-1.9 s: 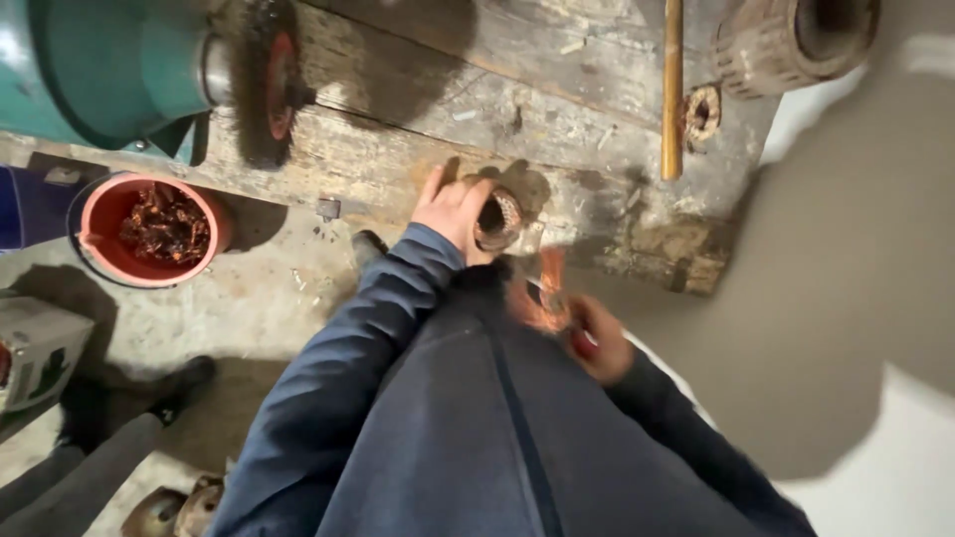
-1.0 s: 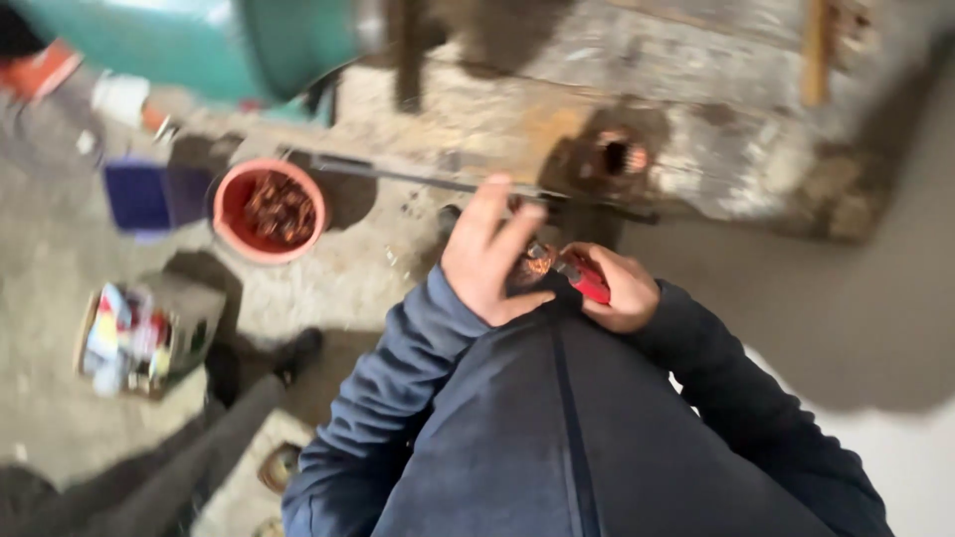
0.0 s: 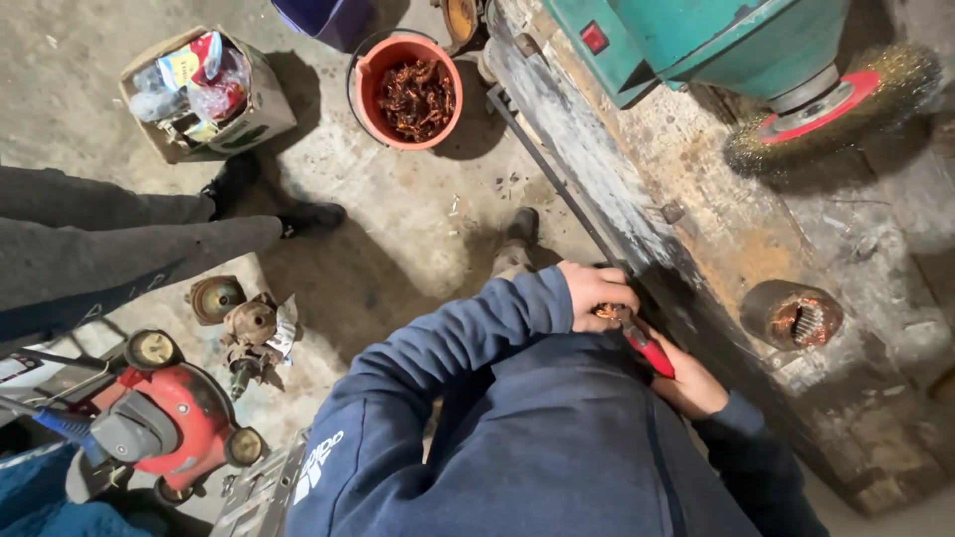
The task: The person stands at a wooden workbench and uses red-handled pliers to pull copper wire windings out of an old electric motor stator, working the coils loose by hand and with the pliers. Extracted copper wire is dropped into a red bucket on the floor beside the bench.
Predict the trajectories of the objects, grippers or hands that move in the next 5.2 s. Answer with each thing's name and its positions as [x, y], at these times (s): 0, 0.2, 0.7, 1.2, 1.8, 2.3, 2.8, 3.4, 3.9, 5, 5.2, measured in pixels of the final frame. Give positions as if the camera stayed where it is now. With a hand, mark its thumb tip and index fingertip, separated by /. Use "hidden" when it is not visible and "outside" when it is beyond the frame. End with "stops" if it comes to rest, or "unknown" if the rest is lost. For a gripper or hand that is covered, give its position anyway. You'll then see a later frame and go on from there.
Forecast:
red-handled pliers: [643, 342] [628, 325] [634, 363] [645, 406] [811, 415] [887, 439] [887, 439] [887, 439] [887, 439] [787, 435] [792, 420]
small motor stator with copper windings: [794, 316] [794, 316] [794, 316] [794, 316] [838, 417] [849, 403] [866, 392] [895, 392] [942, 408] [909, 401] [901, 387]
bundle of copper wire: [609, 312] [575, 273] hidden hidden hidden hidden hidden hidden hidden hidden hidden
left hand: [611, 329]/[633, 311] [575, 287]/[589, 270] [418, 166]/[392, 125] [595, 305]/[616, 284] [654, 342]/[725, 309] [660, 344]/[696, 281] [672, 344]/[697, 283] [691, 329]/[704, 284] [718, 334]/[730, 286] [704, 338]/[715, 331] [701, 333]/[707, 329]
right hand: [650, 381]/[634, 323] [649, 358]/[650, 307] [640, 395]/[647, 352] [591, 424]/[603, 385] [737, 387]/[795, 393] [671, 359]/[719, 301] [674, 349]/[718, 296] [704, 341]/[723, 301] [732, 355]/[791, 342] [708, 443]/[662, 399] [718, 431]/[668, 396]

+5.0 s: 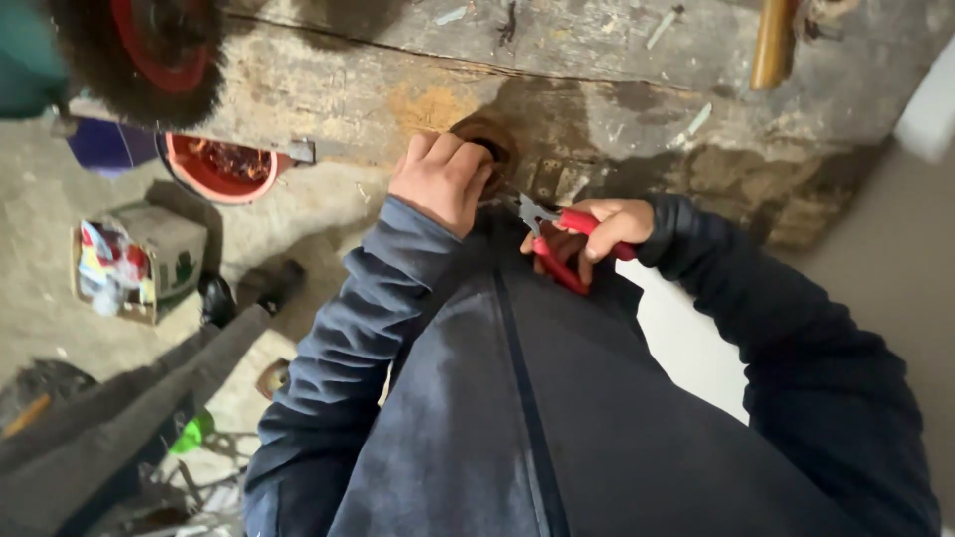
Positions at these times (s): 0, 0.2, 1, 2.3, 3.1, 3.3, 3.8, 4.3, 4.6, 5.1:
red-handled pliers: [560, 234] [553, 214] [547, 210] [572, 197] [580, 196] [574, 211] [572, 157] [565, 175] [547, 205] [515, 193]
small motor stator with copper windings: [483, 152] [479, 153] [483, 155] [478, 150] [479, 165] [478, 157] [476, 128] [461, 135] stops
bundle of copper wire: hidden hidden hidden hidden hidden [443, 182] [451, 147] [461, 141] [456, 120] [451, 90]
left hand: [484, 171]/[486, 154] [480, 168]/[480, 158] [481, 190]/[488, 156] [468, 178]/[457, 160] [484, 198]/[469, 174] [462, 215]/[467, 193] [491, 186]/[484, 171] [472, 174]/[492, 147] [488, 173]/[517, 122] [493, 143]/[498, 137]
right hand: [598, 257]/[533, 249] [597, 237]/[537, 240] [579, 239]/[549, 232] [589, 244]/[569, 191] [571, 232]/[559, 188] [556, 250]/[544, 210] [537, 189]/[535, 139] [557, 203]/[551, 171] [556, 212]/[562, 162] [540, 192]/[551, 144]

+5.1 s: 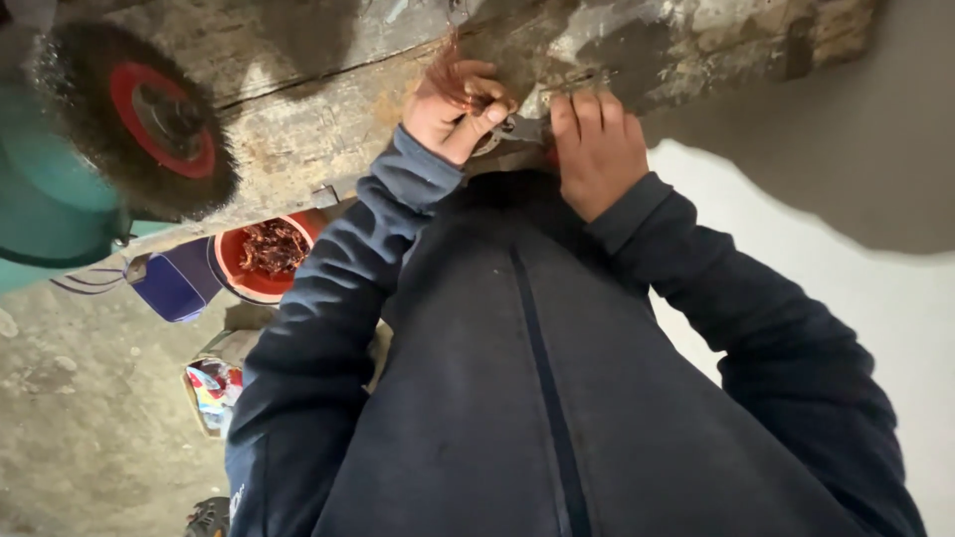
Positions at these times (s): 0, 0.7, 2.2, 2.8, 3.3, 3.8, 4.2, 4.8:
red-handled pliers: [540, 136] [501, 213] [522, 52] [519, 44] [516, 37] stops
small motor stator with copper windings: [477, 125] [469, 168] [427, 170] [412, 169] [428, 162] stops
bundle of copper wire: [454, 84] [396, 139] hidden hidden hidden hidden hidden hidden
left hand: [506, 113]/[508, 107] [427, 128]/[452, 139] [396, 252]/[388, 254] [430, 206]/[353, 122] [467, 195]/[370, 161] [438, 187]/[380, 157] [422, 183]/[379, 155] [440, 176]/[374, 144]
right hand: [564, 144]/[557, 94] [548, 232]/[504, 239] [547, 79]/[541, 6] [458, 179]/[382, 127] [454, 187]/[379, 111] [449, 180]/[399, 131] [434, 170]/[389, 129] [448, 174]/[398, 129]

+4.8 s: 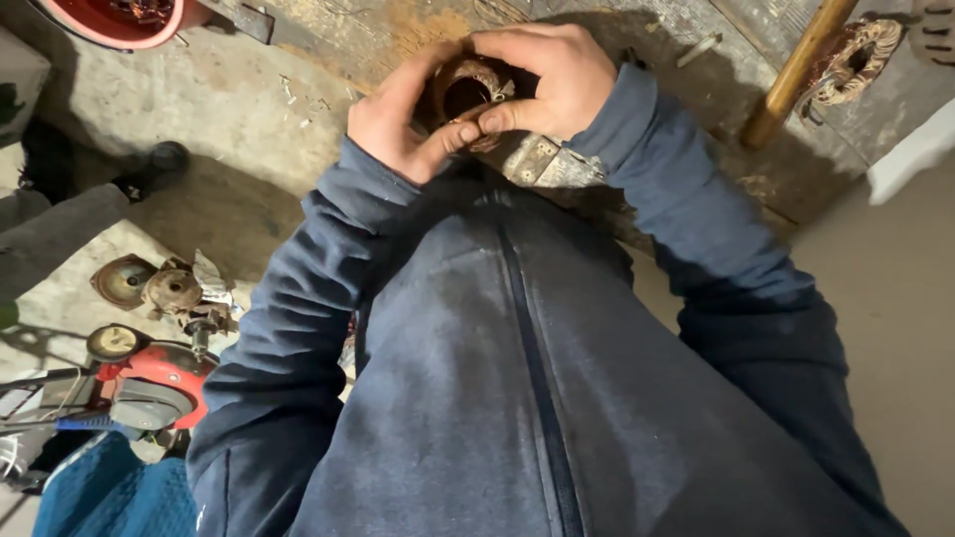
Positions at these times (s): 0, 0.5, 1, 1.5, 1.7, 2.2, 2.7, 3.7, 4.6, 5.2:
red-handled pliers: [676, 104] [676, 104] [676, 104] [676, 104] [676, 104] [676, 104] [676, 104] hidden [667, 130] [581, 184]
small motor stator with copper windings: [470, 98] [481, 106] [474, 96] [482, 106] [485, 110] [489, 109] [495, 118] [490, 118] [481, 117] [501, 91]
left hand: [486, 137]/[450, 39] [437, 100]/[426, 44] [476, 142]/[463, 91] [460, 134]/[449, 60] [467, 141]/[472, 86] [481, 140]/[474, 96] [469, 145]/[480, 101] [474, 118]/[468, 105] [487, 164]/[487, 107] [504, 152]/[506, 86]
right hand: [485, 134]/[475, 42] [498, 116]/[503, 36] [496, 108]/[495, 81] [507, 147]/[483, 50] [506, 139]/[481, 42] [487, 142]/[480, 47] [512, 157]/[493, 57] [506, 119]/[480, 66] [637, 146]/[685, 104] [596, 224]/[539, 188]

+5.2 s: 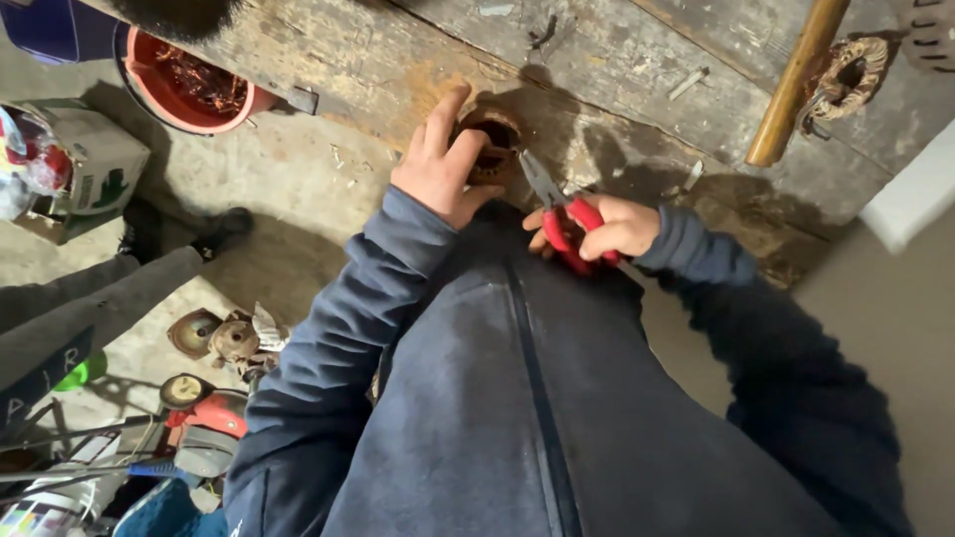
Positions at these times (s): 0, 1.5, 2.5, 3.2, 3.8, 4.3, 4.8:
red-handled pliers: [563, 218] [558, 218] [582, 236] [596, 227] [612, 254] [617, 251] [626, 226]
small motor stator with copper windings: [488, 145] [497, 157] [513, 160] [517, 152] [528, 167] [522, 129] [544, 154]
bundle of copper wire: hidden hidden hidden hidden [501, 148] [507, 124] [567, 99]
left hand: [495, 196]/[486, 141] [503, 210]/[527, 108] [520, 210]/[515, 187] [523, 208]/[522, 184] [528, 171]/[503, 172] [525, 154]/[531, 133] [565, 149]/[566, 142]
right hand: [588, 254]/[534, 225] [565, 237]/[562, 208] [583, 259]/[526, 249] [563, 247]/[581, 217] [588, 289]/[576, 244] [579, 262]/[601, 227] [589, 221]/[628, 178]

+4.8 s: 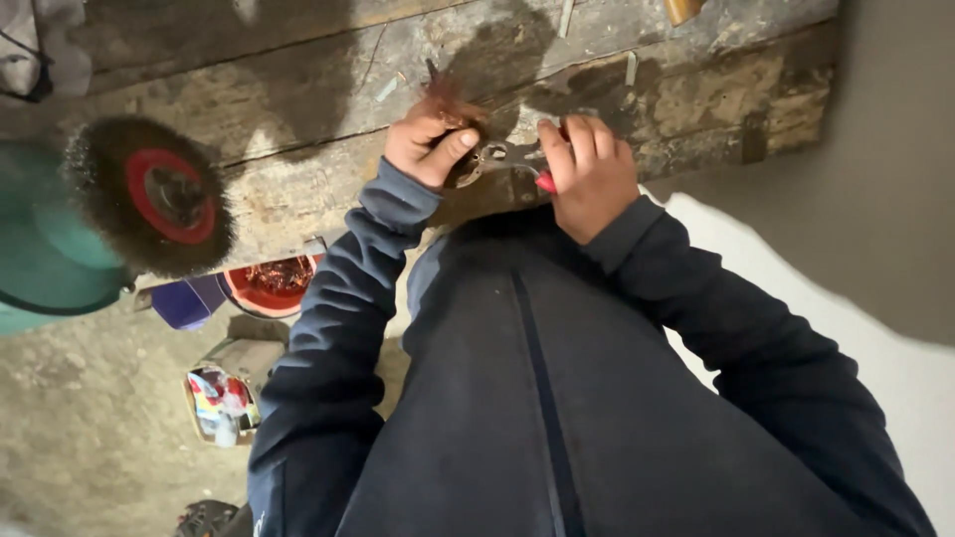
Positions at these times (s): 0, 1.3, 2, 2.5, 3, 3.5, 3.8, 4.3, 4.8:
red-handled pliers: [537, 161] [526, 201] [517, 208] [580, 151] [621, 165] [580, 193] [541, 178] [527, 188] [525, 210]
small motor stator with copper windings: [466, 152] [458, 165] [398, 176] [386, 183] [386, 183] [386, 183] [429, 193] [418, 213] [406, 217]
bundle of copper wire: [452, 101] [437, 127] [348, 145] [306, 327] hidden hidden hidden hidden hidden
left hand: [478, 137]/[479, 130] [471, 138]/[471, 137] [387, 140]/[406, 144] [290, 318]/[297, 316] [366, 265]/[362, 261] [380, 249]/[366, 229] [477, 213]/[391, 148] [454, 232]/[420, 152] [433, 244]/[436, 157]
right hand: [547, 175]/[544, 121] [560, 216]/[522, 232] [536, 219]/[500, 176] [591, 179]/[577, 133] [604, 188]/[611, 108] [574, 225]/[561, 185] [566, 200]/[546, 150] [546, 215]/[548, 188] [539, 240]/[539, 210]

